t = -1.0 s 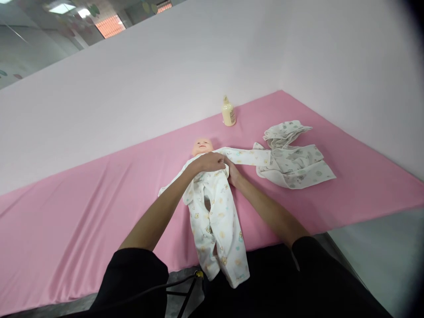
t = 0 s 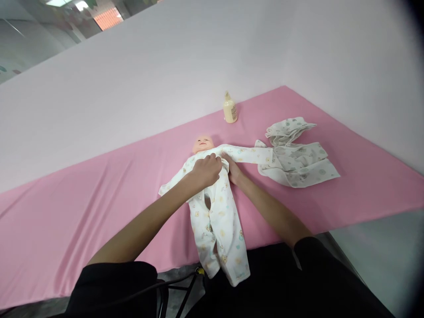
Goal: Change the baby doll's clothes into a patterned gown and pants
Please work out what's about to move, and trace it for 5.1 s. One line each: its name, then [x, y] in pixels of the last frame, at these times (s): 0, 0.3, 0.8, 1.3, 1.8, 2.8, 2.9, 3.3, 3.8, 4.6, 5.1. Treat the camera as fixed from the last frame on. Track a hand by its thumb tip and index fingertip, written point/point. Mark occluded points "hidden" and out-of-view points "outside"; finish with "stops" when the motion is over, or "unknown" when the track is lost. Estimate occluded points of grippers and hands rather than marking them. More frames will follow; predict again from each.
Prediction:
white baby top with yellow print: [207, 156] [207, 156] [207, 156] [207, 156] [206, 161] [204, 170] [204, 172] [200, 171] [200, 171] [206, 174] [206, 176]
white baby pants with yellow print: [217, 221] [217, 220] [212, 209] [213, 211] [207, 226] stops
left hand: [213, 172]/[216, 167] [214, 172]/[217, 169] [208, 162]/[215, 158] [208, 167]/[210, 160] [189, 174]/[192, 171] [189, 187]/[199, 181] [183, 195]/[192, 189] [197, 189]/[200, 187] [192, 189]/[194, 190] [195, 202]/[190, 185] [189, 196]/[190, 195]
right hand: [222, 153]/[220, 159] [222, 153]/[220, 159] [220, 157]/[221, 159] [220, 156]/[217, 159] [228, 163]/[227, 169] [239, 177]/[234, 173] [241, 183]/[235, 180] [226, 177]/[229, 181] [231, 186]/[232, 177] [237, 185]/[241, 189] [245, 194]/[252, 196]

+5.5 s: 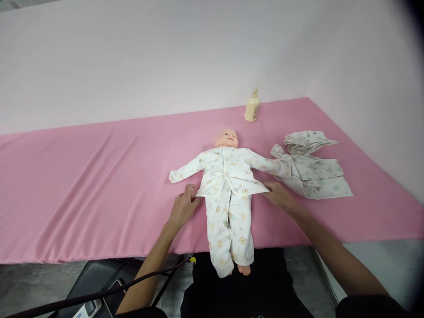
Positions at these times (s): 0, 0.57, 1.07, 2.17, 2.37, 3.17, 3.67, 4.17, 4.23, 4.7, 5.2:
left hand: [196, 198]/[197, 190] [211, 195]/[212, 195] [216, 192]/[214, 179] [208, 199]/[209, 189] [216, 197]/[221, 193] [218, 153]/[220, 157] [220, 156]/[221, 158] [220, 156]/[221, 159] [221, 156]/[221, 159] [225, 151]/[225, 147] [226, 150]/[226, 154]

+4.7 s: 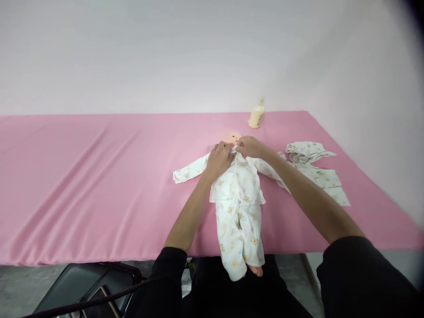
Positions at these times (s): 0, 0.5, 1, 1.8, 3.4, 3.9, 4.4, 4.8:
left hand: [233, 154]/[232, 150] [234, 153]/[233, 157] [234, 155]/[233, 157] [231, 154]/[231, 156] [234, 165]/[230, 168] [231, 162]/[233, 165] [229, 168]/[233, 173] [229, 169]/[226, 173]
right hand: [238, 150]/[241, 154] [238, 151]/[240, 155] [237, 153]/[237, 156] [235, 160]/[240, 162] [245, 164]/[243, 165] [247, 159]/[249, 160] [239, 172]/[242, 173] [243, 171]/[242, 175]

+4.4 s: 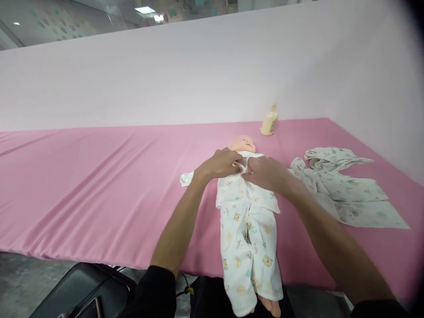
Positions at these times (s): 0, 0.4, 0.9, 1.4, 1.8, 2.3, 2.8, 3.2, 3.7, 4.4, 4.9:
white baby top with yellow print: [246, 187] [245, 187] [246, 186] [248, 187] [248, 186] [254, 169] [274, 177] [274, 181] [210, 179] [211, 186] [210, 186]
left hand: [237, 167]/[241, 174] [237, 168]/[233, 173] [241, 169]/[236, 175] [239, 176]/[244, 177] [239, 178]/[243, 179] [209, 165]/[211, 168] [207, 163]/[205, 154] [216, 152]/[215, 156] [208, 158]/[206, 160] [212, 167]/[203, 170] [202, 167]/[196, 173]
right hand: [249, 174]/[252, 174] [253, 173]/[252, 177] [253, 170]/[258, 173] [251, 179]/[253, 182] [249, 177]/[253, 182] [286, 163]/[288, 166] [306, 168]/[310, 167] [270, 164]/[268, 159] [222, 169]/[218, 164] [220, 173]/[217, 168] [221, 175]/[217, 163]

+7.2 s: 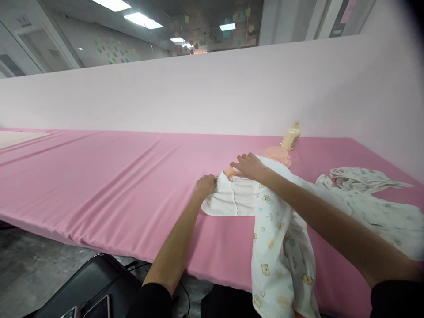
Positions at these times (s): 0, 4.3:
white baby top with yellow print: [232, 198] [310, 200]
right hand: [235, 173]/[234, 166] [358, 196]/[358, 196]

